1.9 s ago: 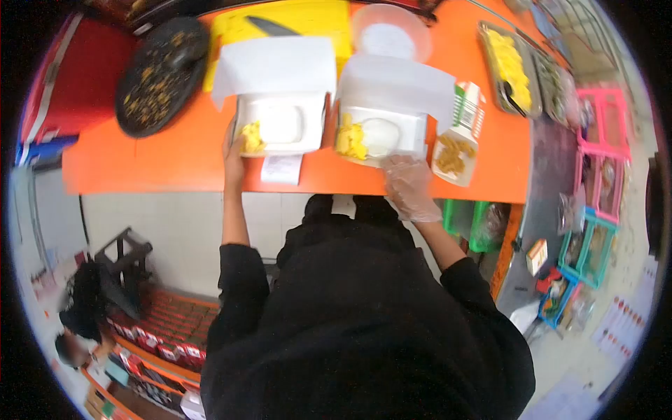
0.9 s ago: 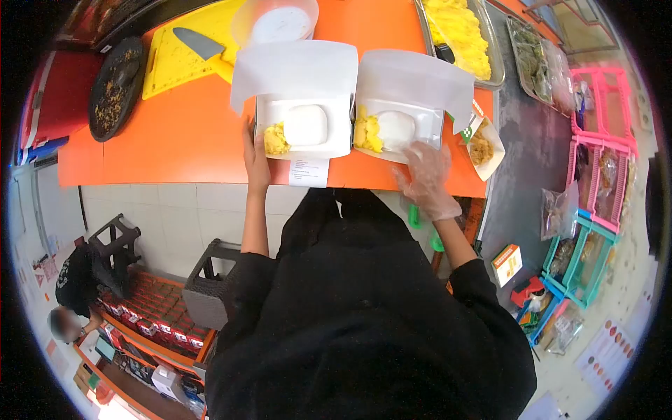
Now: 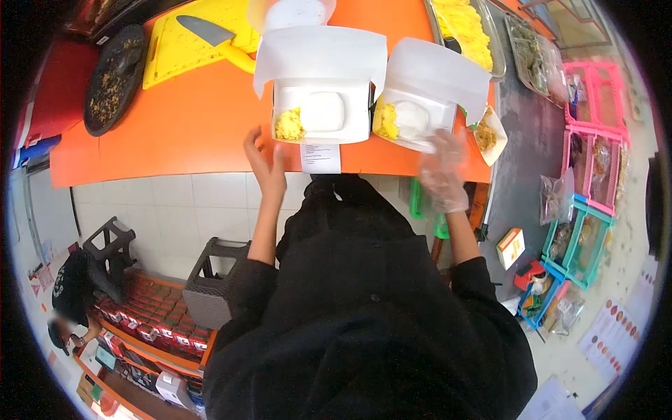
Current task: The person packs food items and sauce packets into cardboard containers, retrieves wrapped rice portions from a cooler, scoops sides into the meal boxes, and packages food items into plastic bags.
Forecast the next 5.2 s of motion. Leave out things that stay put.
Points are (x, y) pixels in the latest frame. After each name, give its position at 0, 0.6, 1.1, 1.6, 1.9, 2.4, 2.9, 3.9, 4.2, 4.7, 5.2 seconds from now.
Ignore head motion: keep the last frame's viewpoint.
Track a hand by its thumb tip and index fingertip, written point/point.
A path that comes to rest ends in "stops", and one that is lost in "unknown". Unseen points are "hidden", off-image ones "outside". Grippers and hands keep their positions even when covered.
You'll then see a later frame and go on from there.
small white meal box with rice and egg: (320, 102) (318, 85) (355, 75) stops
large white meal box with rice and egg: (418, 112) (423, 93) (424, 100) stops
green sauce packet: hidden hidden (566, 78) (574, 75) (546, 116) (475, 158) (323, 65) hidden hidden hidden hidden
green sauce packet: hidden hidden hidden hidden (550, 43) (554, 64) (419, 101) hidden hidden hidden hidden
zip bag of brown chili sauce: hidden hidden hidden hidden hidden hidden hidden (608, 178) (612, 179) (589, 169) (602, 140)
left hand: (281, 144)/(263, 127) (285, 99)/(286, 89) (445, 46)/(399, 23) (570, 89)/(565, 72) (561, 115)/(557, 112) (500, 153)/(494, 148) (336, 68)/(336, 65) (612, 125)/(608, 117) (608, 144)/(609, 138) (582, 168)/(578, 166) (593, 128)/(588, 134)
right hand: (425, 151)/(430, 135) (465, 128)/(478, 106) (561, 76)/(562, 79) (582, 77)/(576, 72) (563, 45)/(563, 46) (565, 52)/(565, 53) (438, 95)/(434, 93) (606, 174)/(608, 181) (608, 175)/(607, 174) (605, 166)/(601, 163) (601, 168)/(602, 173)

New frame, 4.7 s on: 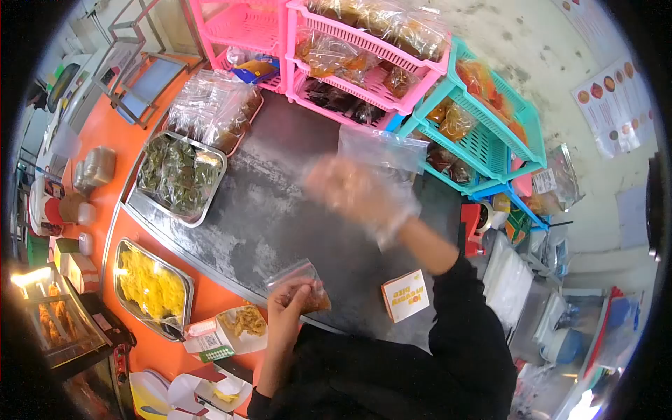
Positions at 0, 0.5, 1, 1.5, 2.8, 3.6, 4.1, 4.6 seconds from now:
zip bag of brown chili sauce: (304, 290) (253, 288) (238, 318) (233, 359) (229, 398) outside outside outside
zip bag of orange chili sauce: (399, 80) (386, 84) (375, 109) (253, 403) outside outside outside outside
left hand: (304, 290)/(307, 279) (211, 300)/(235, 278) (243, 355)/(218, 323) (224, 405)/(216, 374) outside/(219, 413) outside outside outside
right hand: (327, 179)/(323, 175) (376, 81)/(387, 76) (366, 122)/(372, 116) (261, 404)/(257, 388) outside outside outside outside

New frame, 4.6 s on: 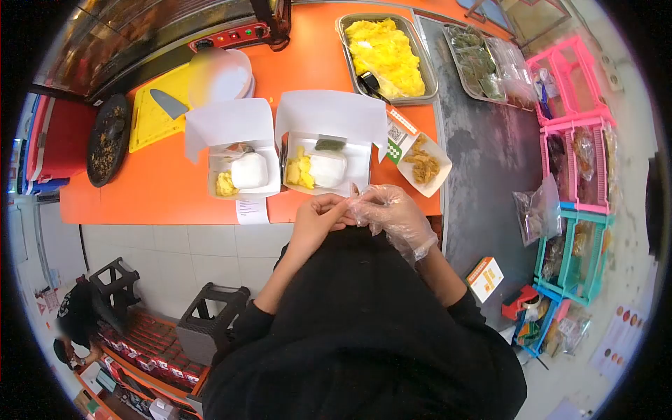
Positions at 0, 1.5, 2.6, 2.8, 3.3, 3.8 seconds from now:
zip bag of orange chili sauce: (355, 210) (363, 193) (420, 346) (380, 281) (401, 319) (256, 260)
left hand: (347, 201)/(350, 205) (397, 243)/(384, 170) (470, 302)/(458, 264) (442, 288)/(422, 232) (437, 383)/(437, 374) (198, 304)/(193, 245)
right hand: (357, 206)/(358, 210) (407, 218)/(407, 220) (490, 305)/(485, 257) (478, 297)/(483, 252) (420, 263)/(435, 243) (225, 163)/(228, 155)

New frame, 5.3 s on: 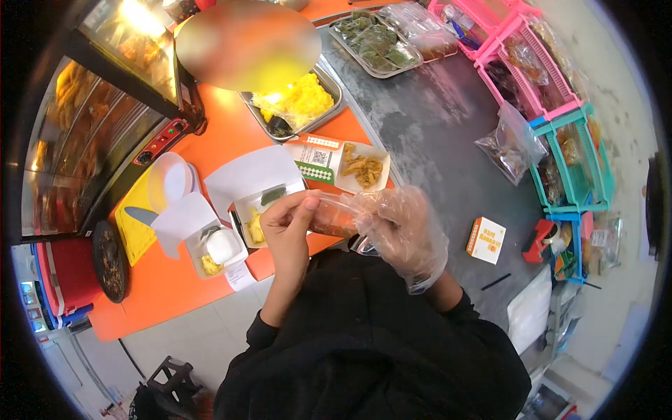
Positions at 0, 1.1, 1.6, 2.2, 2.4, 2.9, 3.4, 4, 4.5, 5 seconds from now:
zip bag of brown chili sauce: hidden (467, 124) (422, 117) (431, 112) (427, 117) (424, 116) (423, 120) (372, 137) (331, 205) (311, 241)
zip bag of orange chili sauce: (336, 217) (364, 105) stops
zip bag of brown chili sauce: hidden hidden hidden hidden hidden (540, 91) (542, 91) (382, 101) (376, 112) (376, 112)
left hand: (312, 199)/(318, 194) (448, 134)/(449, 125) (407, 112)/(410, 120) (418, 113)/(418, 118) (416, 117)/(414, 121) (415, 119)/(414, 123) (412, 130)/(414, 131) (359, 145)/(361, 146) (327, 197)/(321, 195) (318, 237)/(324, 243)
right hand: (360, 218)/(360, 203) (469, 124)/(464, 121) (542, 78)/(547, 79) (544, 80)/(548, 80) (544, 79)/(548, 81) (541, 76)/(545, 79) (537, 85)/(538, 83) (383, 72)/(385, 59) (339, 190)/(344, 190) (318, 240)/(326, 241)

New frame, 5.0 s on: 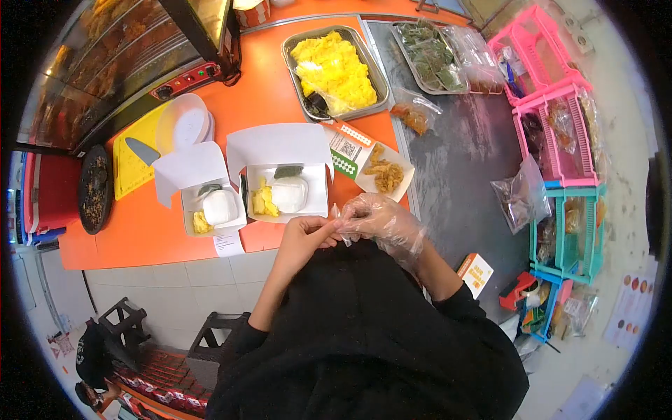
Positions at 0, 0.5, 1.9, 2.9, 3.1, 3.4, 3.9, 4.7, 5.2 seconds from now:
zip bag of brown chili sauce: (341, 226) (332, 234) (359, 325) (365, 344) (379, 331) (357, 229) (335, 211) (233, 229) (191, 189)
left hand: (338, 222)/(339, 229) (327, 225)/(326, 234) (388, 387)/(377, 345) (395, 388)/(387, 370) (404, 356)/(391, 323) (370, 225)/(350, 196) (317, 191)/(324, 185) (203, 222)/(214, 220) (200, 179)/(199, 175)
right hand: (343, 226)/(350, 229) (331, 233)/(336, 236) (447, 265)/(434, 271) (416, 310)/(413, 275) (387, 317)/(400, 270) (357, 260)/(385, 229) (363, 214)/(368, 205) (287, 239)/(294, 237) (386, 174)/(387, 174)

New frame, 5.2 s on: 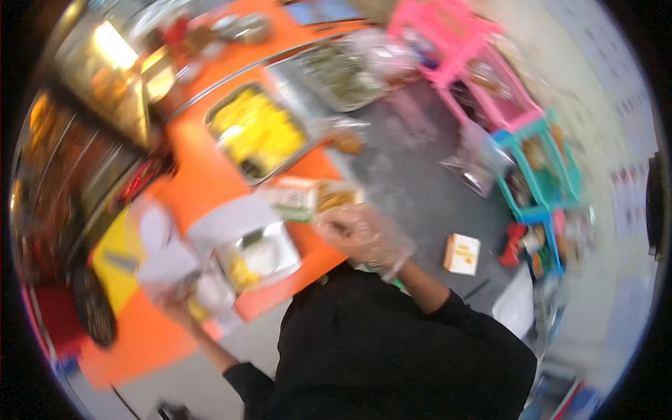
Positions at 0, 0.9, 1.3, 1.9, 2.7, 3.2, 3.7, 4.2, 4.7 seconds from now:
zip bag of brown chili sauce: (181, 291) (194, 292) (199, 293) (186, 309) hidden hidden hidden hidden hidden
zip bag of brown chili sauce: hidden (487, 66) (484, 78) (234, 285) hidden hidden hidden hidden hidden
left hand: (184, 279)/(182, 276) (188, 276)/(183, 278) (187, 297)/(178, 296) (206, 318)/(181, 320) (450, 69)/(445, 48) (548, 128)/(546, 115) (552, 306)/(546, 303) (507, 405)/(518, 400) (508, 403)/(507, 406)
right hand: (326, 232)/(330, 229) (488, 69)/(495, 61) (486, 77)/(489, 74) (246, 291)/(236, 282) (484, 106)/(485, 103) (543, 218)/(542, 215) (488, 386)/(485, 382) outside outside

